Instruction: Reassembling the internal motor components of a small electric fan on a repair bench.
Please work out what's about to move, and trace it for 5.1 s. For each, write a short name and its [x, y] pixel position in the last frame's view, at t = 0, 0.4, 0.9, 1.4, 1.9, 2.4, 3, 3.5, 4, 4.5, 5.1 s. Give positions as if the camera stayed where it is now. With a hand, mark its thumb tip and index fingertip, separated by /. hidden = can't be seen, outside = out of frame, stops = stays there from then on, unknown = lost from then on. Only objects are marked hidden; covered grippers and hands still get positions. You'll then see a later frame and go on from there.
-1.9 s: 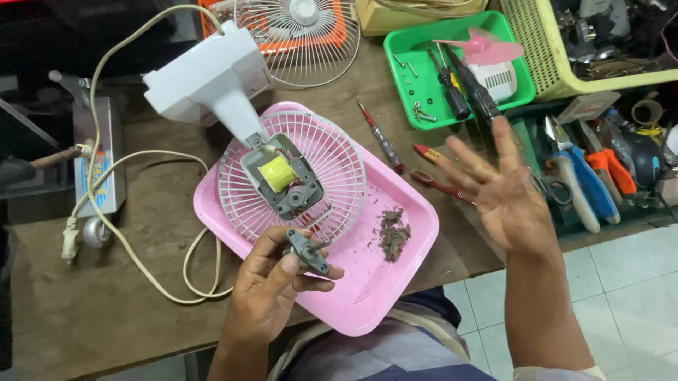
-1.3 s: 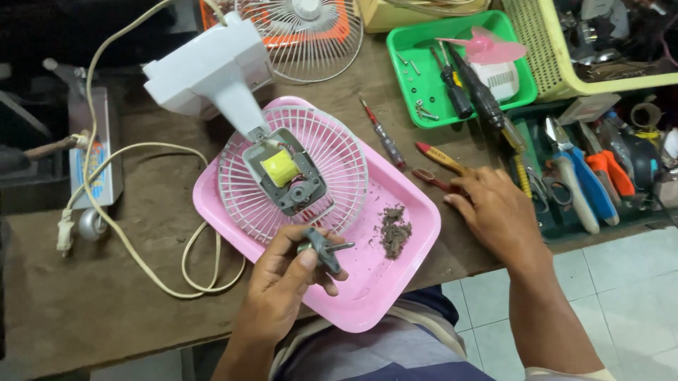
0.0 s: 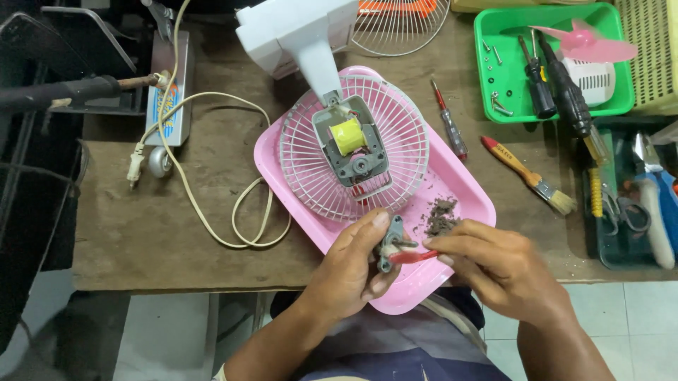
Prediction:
metal motor rotor with grey bracket: [391, 243] [388, 244] [386, 245] [385, 249] [377, 235] [380, 244] [430, 232] [431, 261] [422, 275] [434, 278] [434, 283]
red toothbrush: [426, 255] [434, 245] [446, 236] [417, 251] [413, 265] [422, 238] [499, 237] [485, 284] [469, 289] [484, 290] [489, 295]
left hand: [386, 216]/[395, 247] [389, 217]/[396, 254] [386, 212]/[399, 249] [378, 209]/[380, 245] [356, 207]/[382, 235] [363, 211]/[374, 247] [422, 251]/[434, 210] [429, 292]/[430, 246] [426, 302]/[423, 261] [429, 309]/[427, 266] [428, 315]/[424, 275]
right hand: [448, 257]/[427, 243] [457, 246]/[437, 233] [467, 246]/[452, 229] [429, 261]/[420, 264] [428, 272]/[419, 261] [435, 249]/[424, 240] [450, 240]/[449, 226] [441, 277]/[451, 244] [435, 289]/[438, 257] [450, 293]/[447, 257] [451, 289]/[449, 261]

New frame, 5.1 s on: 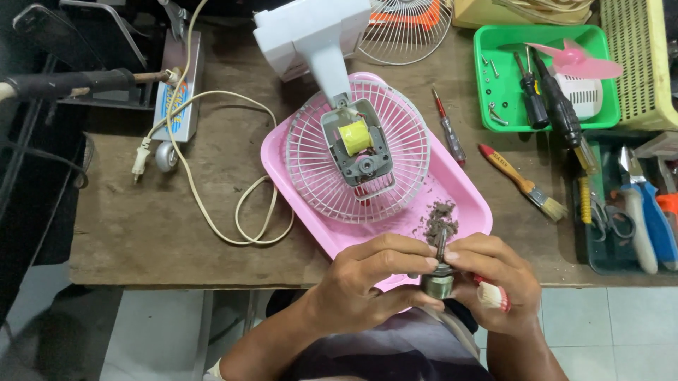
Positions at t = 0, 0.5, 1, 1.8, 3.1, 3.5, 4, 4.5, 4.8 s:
metal motor rotor with grey bracket: [438, 277] [432, 281] [436, 279] [439, 274] [423, 259] [425, 260] [414, 256] stops
red toothbrush: [489, 290] [484, 301] [485, 296] [488, 293] [462, 258] [461, 258] [463, 256] stops
left hand: [433, 306]/[431, 267] [427, 312]/[427, 266] [431, 306]/[429, 268] [434, 304]/[429, 246] [422, 263]/[436, 253] [422, 263]/[433, 263] [410, 256]/[423, 254] [414, 262]/[423, 255] [412, 262]/[418, 256]
right hand: [452, 285]/[451, 258] [441, 294]/[447, 261] [446, 290]/[448, 260] [451, 288]/[457, 257] [430, 301]/[431, 227] [430, 298]/[429, 228] [472, 263]/[453, 234] [477, 257]/[465, 258] [474, 261]/[463, 259]

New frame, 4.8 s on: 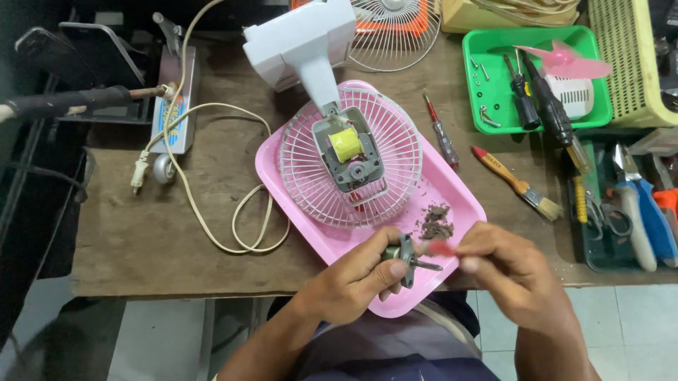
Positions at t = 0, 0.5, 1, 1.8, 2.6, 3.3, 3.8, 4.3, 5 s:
metal motor rotor with grey bracket: [405, 258] [405, 270] [397, 262] [389, 248] [407, 247] [417, 247] [411, 250] [412, 252] [414, 255]
red toothbrush: [456, 252] [444, 240] [437, 249] [445, 253] [478, 255] [487, 226] [479, 226] [482, 229] [488, 231]
left hand: [402, 263]/[410, 258] [402, 275]/[413, 270] [388, 262]/[411, 261] [378, 245]/[396, 251] [403, 242]/[421, 230] [430, 292]/[413, 209] [422, 271]/[418, 220] [420, 274]/[414, 224] [434, 285]/[420, 223]
right hand: [465, 261]/[454, 259] [449, 247]/[441, 237] [448, 259]/[439, 252] [455, 260]/[446, 252] [447, 263]/[443, 238] [446, 234]/[440, 237] [442, 236]/[432, 238] stops

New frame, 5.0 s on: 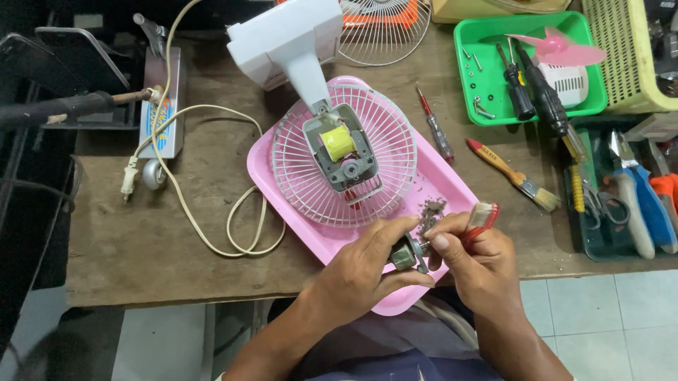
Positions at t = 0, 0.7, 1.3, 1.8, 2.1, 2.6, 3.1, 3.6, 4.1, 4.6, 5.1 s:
metal motor rotor with grey bracket: [409, 253] [409, 241] [391, 237] [391, 235] [390, 242] [389, 250] [394, 257] [405, 243] [406, 244] [397, 237] [388, 232]
red toothbrush: [482, 226] [486, 221] [417, 234] [466, 231] [438, 228] [443, 229] [449, 257] [460, 224] [454, 214] [467, 198] [484, 187]
left hand: [429, 283]/[413, 221] [407, 259]/[413, 224] [391, 251]/[397, 219] [373, 243]/[399, 219] [369, 247]/[386, 231] [366, 246]/[387, 238] [373, 242]/[407, 252] [393, 263]/[402, 206] [397, 250]/[405, 227] [399, 251]/[398, 215] [396, 252]/[392, 220]
right hand: [437, 237]/[430, 238] [441, 234]/[433, 229] [433, 244]/[421, 242] [479, 244]/[463, 239] [451, 238]/[442, 237] [457, 239]/[449, 239] [420, 281]/[427, 233] [425, 229]/[418, 221] [426, 226]/[420, 224] [452, 212]/[442, 197] [494, 201]/[495, 192]

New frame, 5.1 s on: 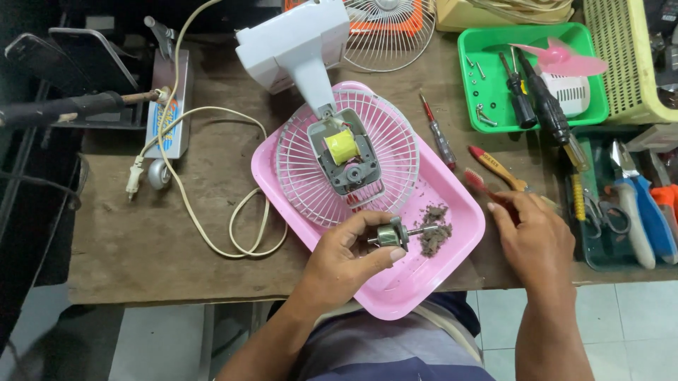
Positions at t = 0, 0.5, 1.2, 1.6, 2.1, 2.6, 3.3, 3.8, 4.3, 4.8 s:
metal motor rotor with grey bracket: [392, 234] [405, 241] [407, 250] [407, 251] [409, 255] [410, 255] [406, 248] [432, 224] [453, 210] [454, 207]
red toothbrush: [487, 192] [494, 203] [507, 227] stops
left hand: [399, 254]/[395, 222] [403, 249]/[408, 230] [409, 253]/[408, 245] [405, 240]/[398, 253] [405, 240]/[397, 255] [402, 241]/[398, 256] [397, 234]/[392, 252] [337, 228]/[331, 253] [335, 211]/[315, 228] [372, 193]/[348, 146]
right hand: [497, 206]/[498, 197] [436, 293]/[456, 210] [392, 270]/[404, 227] [387, 276]/[404, 225] [390, 268]/[405, 232] [392, 268]/[407, 233] [424, 257]/[418, 253] [460, 228]/[449, 240] [485, 216]/[472, 230] [484, 214]/[471, 224]

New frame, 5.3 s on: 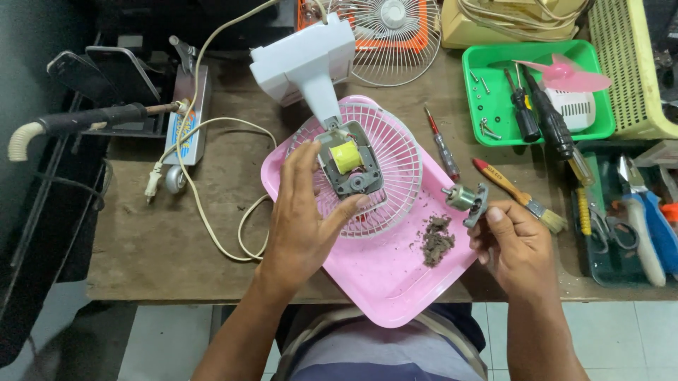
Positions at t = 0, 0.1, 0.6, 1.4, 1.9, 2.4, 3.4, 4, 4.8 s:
metal motor rotor with grey bracket: [468, 201] [473, 192] [452, 172] [436, 176] [433, 176] [438, 174] [444, 173] [443, 171] [453, 173]
white desk fan body with motor and rear grille: [338, 138] [338, 138] [338, 138] [338, 138] [337, 137] [336, 137] [324, 139] [318, 139] [309, 142]
left hand: [361, 198]/[317, 142] [360, 200]/[316, 141] [380, 217]/[354, 160] [378, 210]/[329, 145] [358, 177]/[310, 124] [360, 177]/[312, 124] [360, 183]/[304, 128] [353, 184]/[359, 176] [384, 250]/[342, 182]
right hand: [492, 210]/[478, 224] [497, 200]/[480, 213] [475, 181]/[459, 189] [458, 185]/[450, 202] [456, 184]/[445, 198] [460, 182]/[438, 184] [469, 178]/[449, 187] [467, 178]/[447, 183] [480, 182]/[449, 174]

